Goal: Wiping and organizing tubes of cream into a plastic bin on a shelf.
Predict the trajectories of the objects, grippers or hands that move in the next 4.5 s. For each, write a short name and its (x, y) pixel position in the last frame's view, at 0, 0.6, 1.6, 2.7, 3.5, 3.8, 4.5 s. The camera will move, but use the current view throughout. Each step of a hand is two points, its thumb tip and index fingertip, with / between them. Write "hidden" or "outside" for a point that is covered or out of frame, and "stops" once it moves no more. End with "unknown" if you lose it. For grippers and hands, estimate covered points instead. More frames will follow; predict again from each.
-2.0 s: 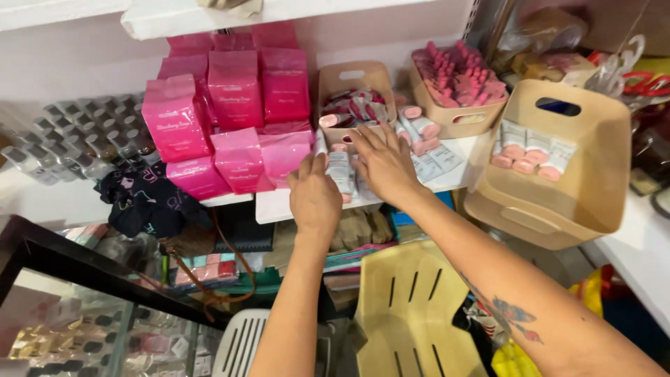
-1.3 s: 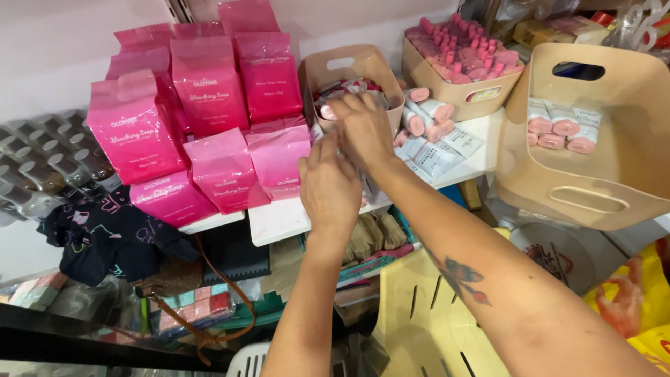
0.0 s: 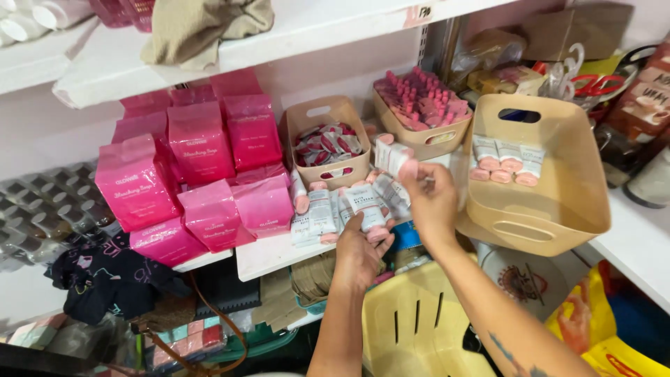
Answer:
white cream tube with pink cap: (366, 208) (434, 185) (483, 165) (498, 151) (484, 148) (489, 148) (501, 148)
white cream tube with pink cap: (396, 159) (463, 192) (495, 162) (523, 153) hidden hidden (548, 160)
left hand: (359, 214)/(372, 208) (481, 202)/(452, 185) (504, 162)/(506, 154) (509, 140)/(503, 120) (500, 159)/(507, 141) (495, 175)/(489, 135) (400, 228)/(394, 193)
right hand: (406, 173)/(413, 170) (518, 233)/(532, 197) (525, 158)/(535, 157) (558, 141)/(558, 137) (502, 139)/(508, 120) (504, 150)/(508, 119) (432, 186)/(431, 159)

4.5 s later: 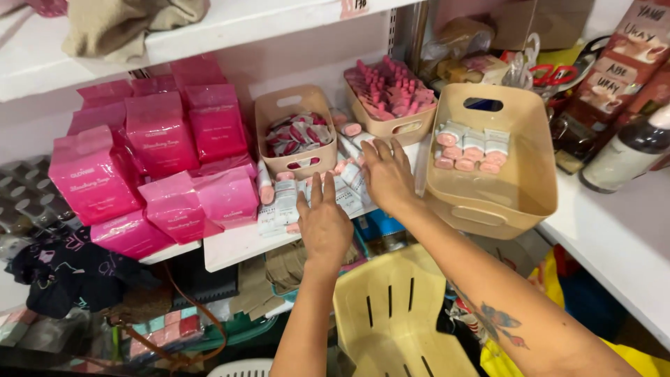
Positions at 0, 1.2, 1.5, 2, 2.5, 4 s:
white cream tube with pink cap: hidden (343, 130) (348, 129) (329, 128) (301, 116) (304, 153)
left hand: (334, 209)/(327, 175) (345, 162)/(335, 136) (343, 162)/(336, 134) (326, 123)/(334, 124) (303, 113)/(306, 108) (317, 151)/(311, 148)
right hand: (366, 168)/(364, 141) (347, 130)/(338, 123) (349, 127)/(341, 123) (340, 141)/(338, 132) (335, 118)/(329, 106) (336, 186)/(325, 163)

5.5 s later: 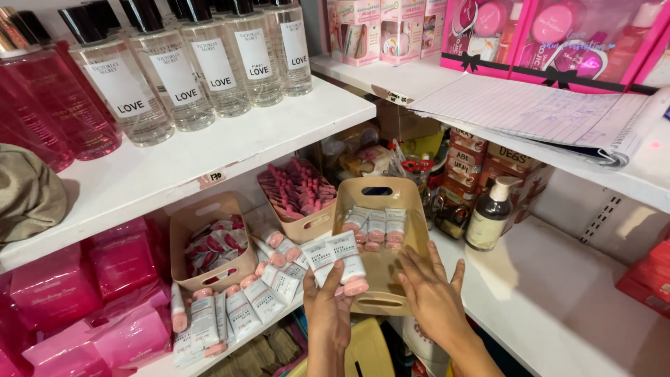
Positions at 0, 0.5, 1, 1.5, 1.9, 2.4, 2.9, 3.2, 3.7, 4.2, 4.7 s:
white cream tube with pink cap: (319, 262) (308, 261) (342, 242) (352, 245) (358, 235) (353, 226) (352, 223) (354, 225) (354, 231) stops
white cream tube with pink cap: (347, 260) (335, 260) (367, 247) (379, 231) (380, 229) (399, 221) (392, 225) (391, 226) (397, 225) stops
left hand: (339, 265)/(324, 257) (317, 264)/(304, 255) (347, 252)/(336, 239) (347, 241)/(345, 232) (349, 233)/(354, 223) (364, 234)/(356, 220) (361, 240)/(355, 227) (350, 234)/(344, 218) (289, 306)/(280, 287) (243, 357)/(226, 336) (249, 334)/(241, 314)
right hand: (402, 277)/(402, 251) (370, 289)/(371, 267) (371, 265)/(370, 251) (373, 224)/(383, 215) (375, 215)/(383, 206) (393, 224)/(396, 211) (386, 222)/(398, 224) (381, 217)/(390, 204) (304, 311)/(297, 290) (280, 309)/(273, 284) (270, 281)/(276, 266)

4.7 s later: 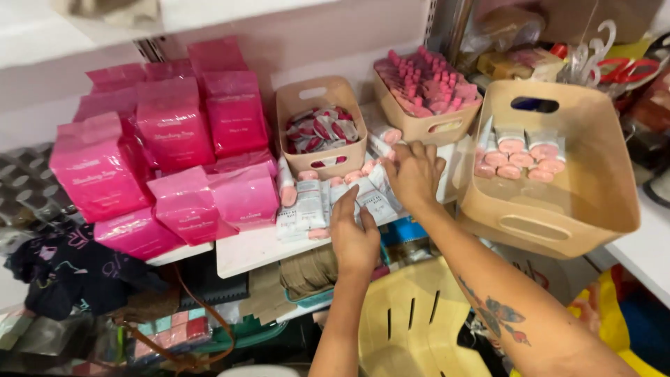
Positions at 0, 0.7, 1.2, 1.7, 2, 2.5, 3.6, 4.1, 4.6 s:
white cream tube with pink cap: (382, 148) (356, 172) (348, 168) (351, 168) (353, 170) (349, 177) (502, 136) (501, 127) (503, 129)
white cream tube with pink cap: (385, 132) (385, 132) (379, 132) (372, 131) (372, 153) (377, 173) (541, 139) (527, 136) (533, 135)
left hand: (362, 209)/(356, 185) (356, 171)/(359, 159) (352, 164)/(357, 156) (359, 164)/(356, 156) (363, 161)/(360, 154) (371, 181)/(362, 164) (547, 133)/(539, 123) (526, 125)/(507, 118) (538, 128)/(537, 106)
right hand: (385, 163)/(394, 148) (379, 200)/(376, 184) (372, 146)/(374, 115) (375, 147)/(381, 129) (377, 185)/(385, 168) (405, 200)/(425, 162) (564, 126)/(566, 119) (567, 117)/(567, 119) (565, 152)/(573, 126)

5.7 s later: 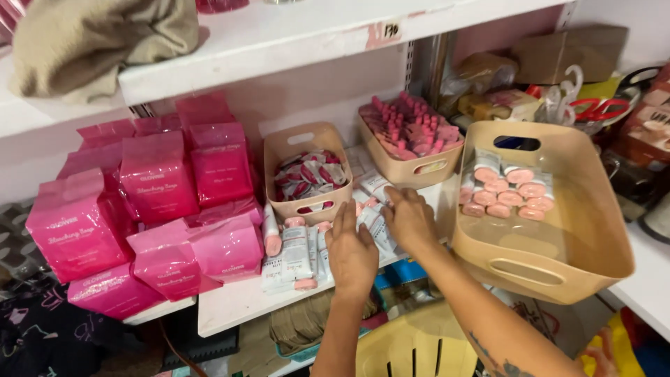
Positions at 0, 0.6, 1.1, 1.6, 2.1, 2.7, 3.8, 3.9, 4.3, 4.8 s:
white cream tube with pink cap: (376, 186) (374, 187) (338, 202) (320, 209) (320, 207) (309, 194) (321, 210) (332, 214) (440, 204) (577, 166)
white cream tube with pink cap: hidden hidden hidden hidden hidden hidden (351, 200) (360, 204) (469, 207) (619, 167)
left hand: (362, 228)/(351, 201) (356, 212)/(344, 198) (342, 204)/(349, 195) (327, 206)/(334, 198) (329, 199)/(332, 192) (321, 186)/(328, 182) (351, 207)/(342, 197) (360, 215)/(348, 202) (452, 222)/(438, 206) (545, 198)/(516, 164)
right hand: (385, 210)/(387, 187) (389, 207)/(394, 190) (371, 225)/(376, 205) (371, 199)/(368, 178) (342, 196)/(339, 183) (344, 185)/(342, 179) (365, 233)/(366, 218) (376, 243)/(376, 224) (480, 236)/(470, 204) (606, 168)/(593, 161)

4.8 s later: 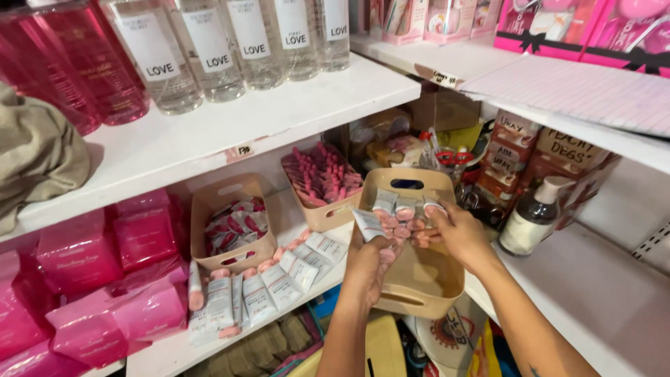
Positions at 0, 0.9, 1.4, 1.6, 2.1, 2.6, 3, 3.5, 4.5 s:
large beige plastic bin: (410, 241) (410, 241) (410, 241) (410, 241) (410, 241) (410, 241) (406, 245) (407, 239) (414, 218)
white cream tube with pink cap: (372, 229) (410, 249) (398, 240) stops
white cream tube with pink cap: (433, 212) (439, 174) (413, 194) (390, 194) (381, 232) stops
left hand: (387, 239)/(375, 213) (397, 236)/(393, 228) (374, 211)/(380, 200) (359, 228)/(361, 217) (355, 236)/(359, 217) (364, 249)/(334, 235) (379, 273)/(334, 263) (352, 252)/(328, 223) (305, 263)/(292, 248)
right hand: (432, 211)/(433, 202) (458, 235)/(445, 212) (428, 227)/(410, 222) (399, 235)/(385, 219) (423, 212)/(414, 195) (449, 245)/(446, 224) (450, 273)/(456, 247) (420, 272)/(451, 255) (389, 272)/(401, 232)

